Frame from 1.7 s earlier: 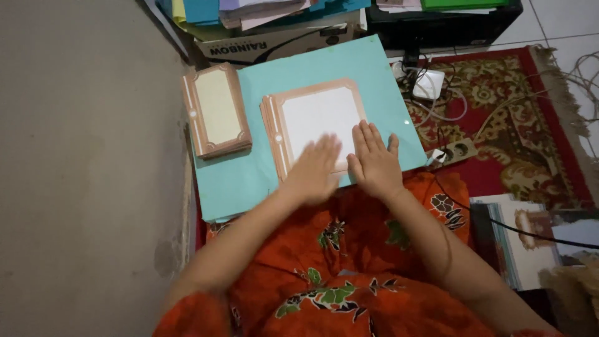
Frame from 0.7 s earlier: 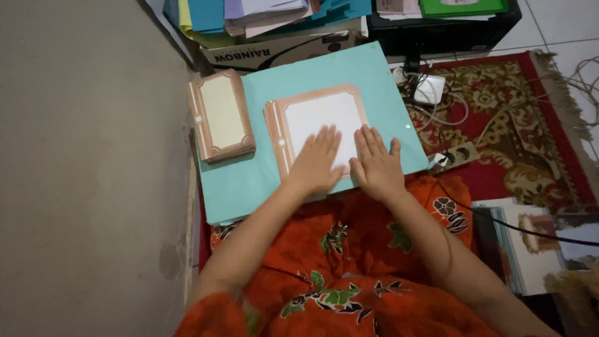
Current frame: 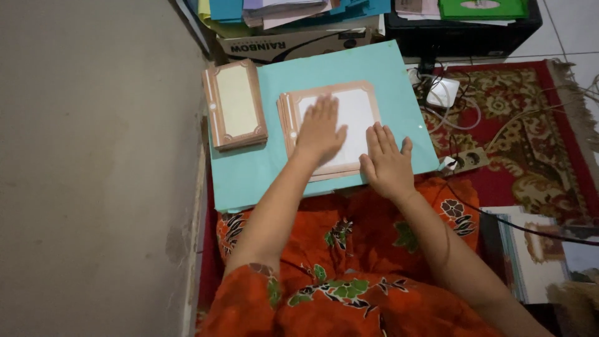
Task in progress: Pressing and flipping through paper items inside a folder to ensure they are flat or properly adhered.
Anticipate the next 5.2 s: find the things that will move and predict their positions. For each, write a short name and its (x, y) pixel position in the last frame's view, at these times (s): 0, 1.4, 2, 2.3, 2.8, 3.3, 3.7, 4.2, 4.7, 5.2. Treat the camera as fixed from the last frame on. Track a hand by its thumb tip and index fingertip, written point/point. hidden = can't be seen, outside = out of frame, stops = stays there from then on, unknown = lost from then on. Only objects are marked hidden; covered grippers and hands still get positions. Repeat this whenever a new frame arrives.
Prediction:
folded card with brown border: (235, 101) (235, 101) (235, 101) (235, 101) (249, 145) (310, 133) (333, 123) (335, 125) (336, 131) (336, 131)
left hand: (346, 128)/(334, 101) (353, 142)/(346, 110) (291, 142)/(272, 119) (234, 123)/(197, 119) (239, 170)/(222, 163) (317, 167)/(302, 152) (306, 156)/(283, 130) (318, 148)/(304, 127) stops
right hand: (363, 154)/(370, 130) (363, 154)/(370, 130) (364, 155)/(369, 129) (363, 152)/(365, 129) (343, 163)/(333, 146) (336, 171)/(345, 144) (378, 148)/(380, 135) (322, 140)/(328, 119) (326, 180)/(336, 147) (326, 182)/(338, 151)

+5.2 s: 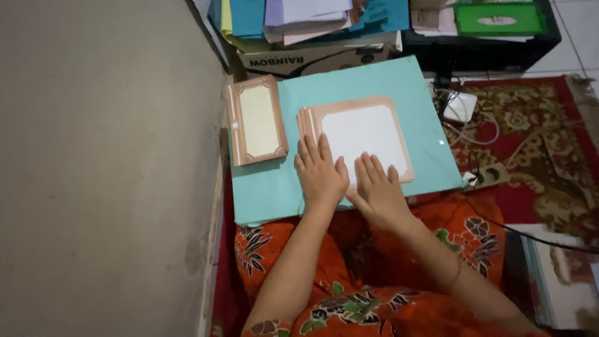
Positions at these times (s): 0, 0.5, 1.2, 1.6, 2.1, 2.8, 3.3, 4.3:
right hand: (347, 192)/(357, 161) (345, 169)/(353, 140) (336, 125)/(353, 105) (339, 157)/(351, 132) (352, 163)/(352, 140) (385, 183)/(391, 159) (355, 168)/(353, 145) (351, 144)/(351, 124)

